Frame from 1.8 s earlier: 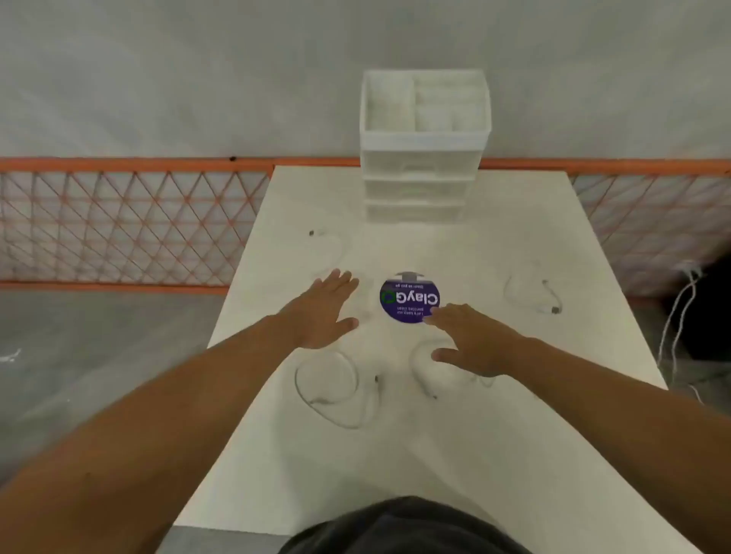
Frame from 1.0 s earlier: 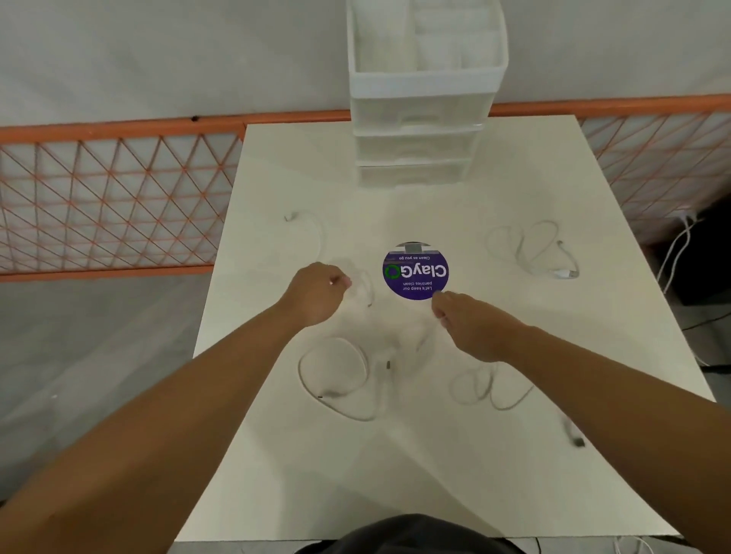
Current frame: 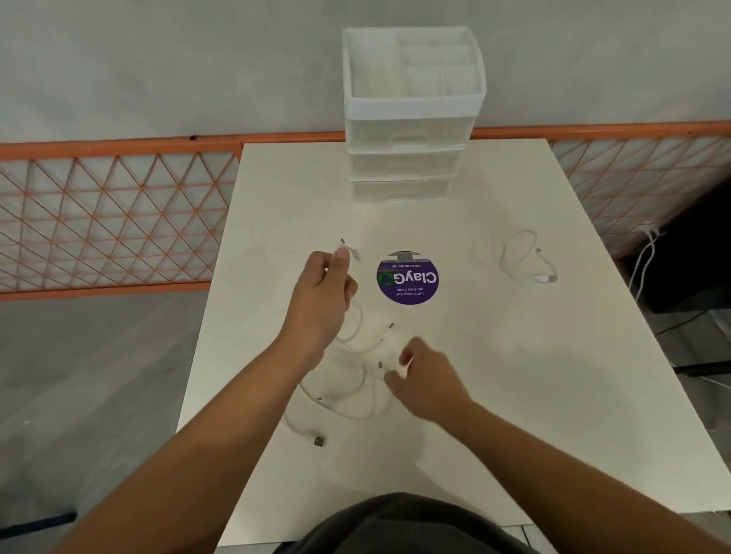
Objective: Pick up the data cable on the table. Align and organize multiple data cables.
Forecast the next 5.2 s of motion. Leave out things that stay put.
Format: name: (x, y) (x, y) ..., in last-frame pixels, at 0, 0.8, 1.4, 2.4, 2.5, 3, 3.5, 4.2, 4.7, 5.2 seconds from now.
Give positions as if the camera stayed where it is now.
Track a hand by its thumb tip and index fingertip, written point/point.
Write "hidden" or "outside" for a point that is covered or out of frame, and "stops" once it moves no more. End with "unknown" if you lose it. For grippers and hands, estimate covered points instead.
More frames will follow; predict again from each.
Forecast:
white data cable: (522, 256) (511, 280) (507, 228) (459, 261) (449, 266) hidden hidden hidden hidden hidden
bundle of white data cables: hidden (435, 274) (475, 261) (458, 280) (452, 286) (452, 296) (450, 294) (459, 270) (450, 265) (448, 287)
left hand: (341, 246)/(344, 275) (448, 228)/(446, 247) (478, 220)/(482, 241) (458, 259)/(460, 247) (451, 256)/(452, 249) (449, 270)/(465, 259) (445, 266)/(460, 250) (433, 230)/(438, 232) (399, 228)/(408, 226) (425, 228)/(436, 236)
right hand: (389, 369)/(403, 362) (529, 243)/(529, 243) (552, 188)/(536, 193) (486, 246)/(469, 253) (481, 245)/(456, 251) (458, 275)/(453, 278) (449, 275)/(427, 265) (446, 254)/(443, 267) (450, 259)/(455, 271) (452, 283)/(464, 280)

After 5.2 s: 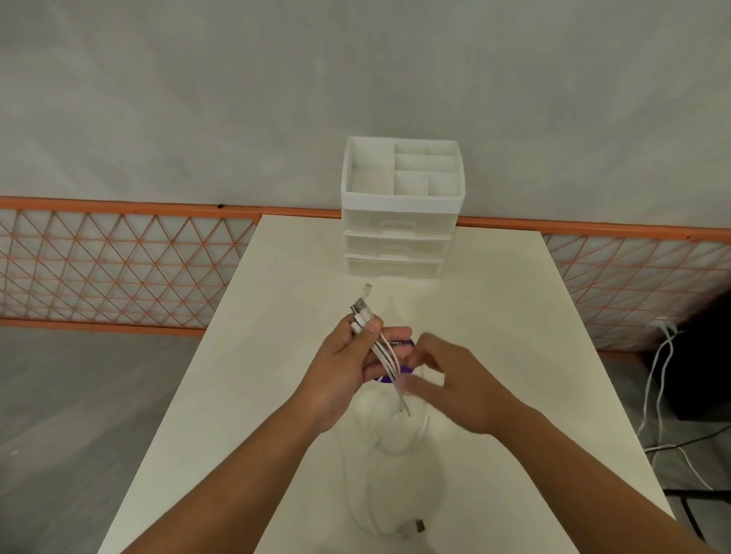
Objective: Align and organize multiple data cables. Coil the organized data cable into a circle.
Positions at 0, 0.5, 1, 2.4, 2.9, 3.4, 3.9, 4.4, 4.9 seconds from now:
bundle of white data cables: (394, 377) (394, 387) (400, 377) (388, 343) (404, 356) (408, 380) (397, 361) (412, 361) (405, 358)
left hand: (377, 319)/(388, 327) (403, 340)/(417, 347) (401, 312)/(419, 315) (328, 311)/(316, 293) (347, 354)/(324, 332) (400, 368)/(399, 391) (367, 354)/(357, 376) (319, 344)/(323, 363) (332, 350)/(325, 369)
right hand: (398, 374)/(411, 371) (386, 294)/(368, 295) (382, 296)/(376, 284) (404, 338)/(405, 365) (402, 344)/(417, 368) (408, 370)/(423, 388) (405, 358)/(444, 387) (440, 362)/(483, 382) (452, 351)/(475, 368)

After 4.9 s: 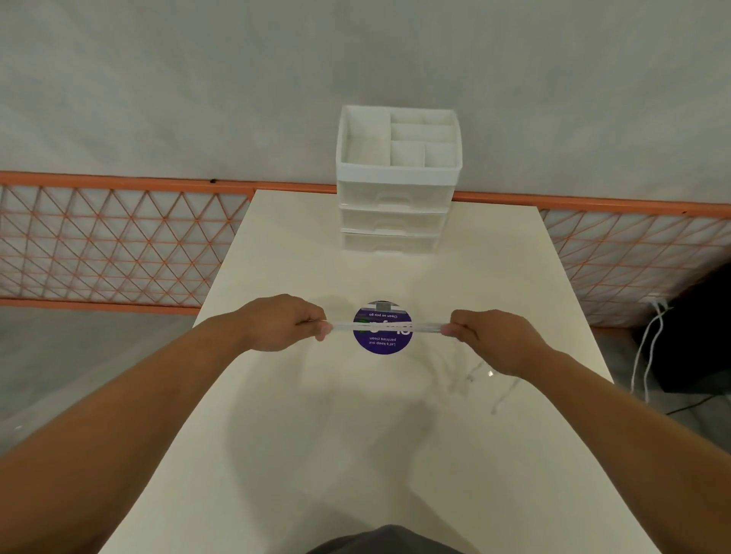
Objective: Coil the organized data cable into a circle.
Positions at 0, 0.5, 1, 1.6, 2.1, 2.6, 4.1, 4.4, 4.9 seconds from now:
bundle of white data cables: (400, 327) (403, 328) (400, 307) (384, 306) (397, 306) (383, 296) (394, 287) (387, 285) (400, 274)
left hand: (328, 320)/(321, 338) (352, 314)/(357, 332) (340, 302)/(339, 321) (366, 304)/(361, 324) (325, 299)/(320, 319) (347, 312)/(362, 305) (356, 278)/(349, 301) (348, 282)/(336, 302) (376, 271)/(349, 296)
right hand: (446, 320)/(468, 337) (429, 348)/(422, 302) (421, 309)/(438, 333) (363, 317)/(375, 317) (432, 305)/(443, 328) (391, 290)/(401, 310) (432, 291)/(435, 312) (431, 280)/(437, 302) (433, 268)/(448, 293)

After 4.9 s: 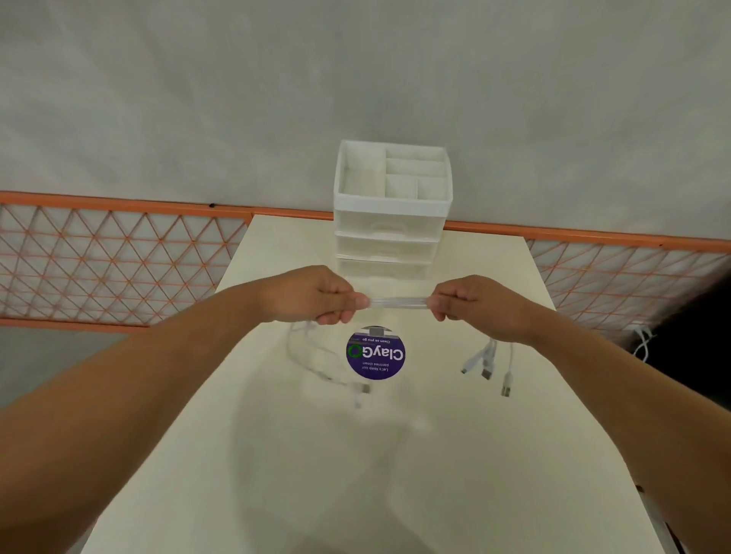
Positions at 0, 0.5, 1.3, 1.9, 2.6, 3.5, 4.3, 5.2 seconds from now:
bundle of white data cables: (394, 302) (378, 309) (388, 317) (376, 331) (410, 287) (404, 292) (388, 296) (396, 293)
left hand: (371, 299)/(345, 322) (309, 312)/(300, 330) (304, 314)/(274, 329) (279, 339)/(296, 333) (425, 232)/(430, 272) (399, 284)/(393, 303) (391, 288)/(386, 302) (399, 288)/(391, 305)
right hand: (426, 296)/(440, 321) (446, 306)/(459, 328) (472, 309)/(492, 333) (446, 306)/(467, 327) (413, 271)/(424, 296) (421, 298)/(435, 309) (427, 324)/(430, 344) (440, 288)/(465, 324)

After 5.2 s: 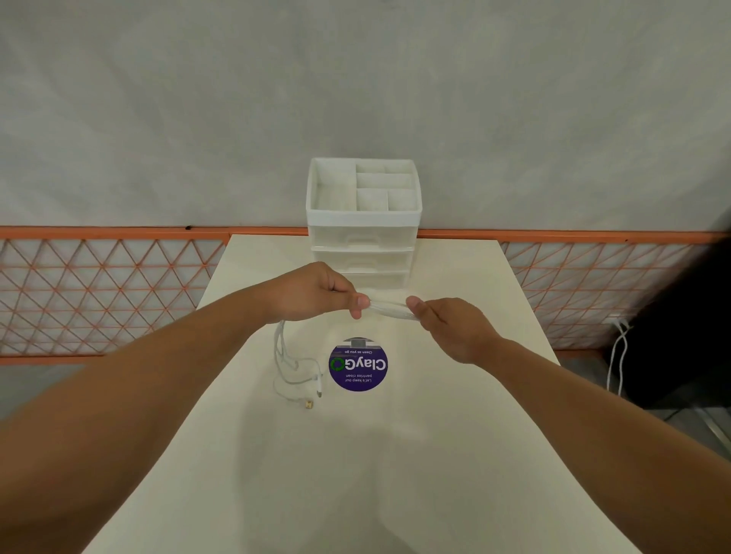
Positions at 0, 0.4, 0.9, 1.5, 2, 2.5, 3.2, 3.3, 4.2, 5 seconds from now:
bundle of white data cables: (368, 304) (359, 295) (365, 298) (367, 291) (371, 310) (368, 302) (365, 300) (366, 298) (366, 277) (383, 288)
left hand: (369, 299)/(363, 317) (357, 290)/(351, 307) (367, 294)/(359, 311) (375, 281)/(365, 300) (376, 304)/(368, 321) (377, 290)/(366, 309) (385, 289)/(382, 313) (383, 274)/(381, 303) (378, 243)/(385, 271) (397, 262)/(404, 293)
right hand: (411, 296)/(437, 330) (408, 294)/(418, 321) (420, 319)/(420, 327) (376, 291)/(387, 317) (414, 321)/(403, 344) (372, 287)/(359, 315) (373, 254)/(371, 298) (369, 241)/(373, 301) (399, 233)/(375, 222) (398, 253)/(381, 231)

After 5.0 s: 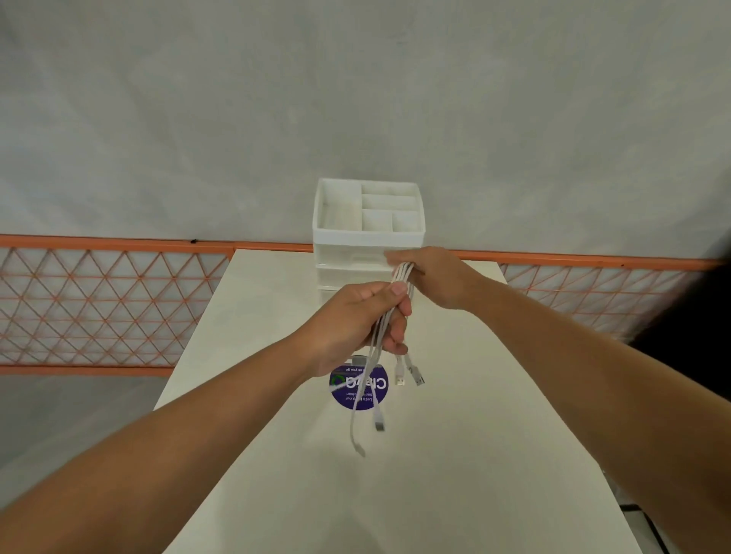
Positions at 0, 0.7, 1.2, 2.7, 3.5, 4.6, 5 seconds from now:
bundle of white data cables: (388, 308) (373, 314) (367, 324) (362, 321) (379, 311) (373, 333) (373, 327)
left hand: (404, 284)/(410, 314) (389, 288)/(406, 305) (382, 297)/(402, 309) (377, 303)/(387, 328) (377, 306)/(387, 341) (354, 338)/(367, 355) (350, 335)/(365, 355)
right hand: (403, 274)/(386, 252) (396, 263)/(370, 257) (383, 279)/(353, 262) (398, 276)/(368, 259) (403, 279)/(387, 279) (369, 338)/(379, 344) (373, 323)/(383, 337)

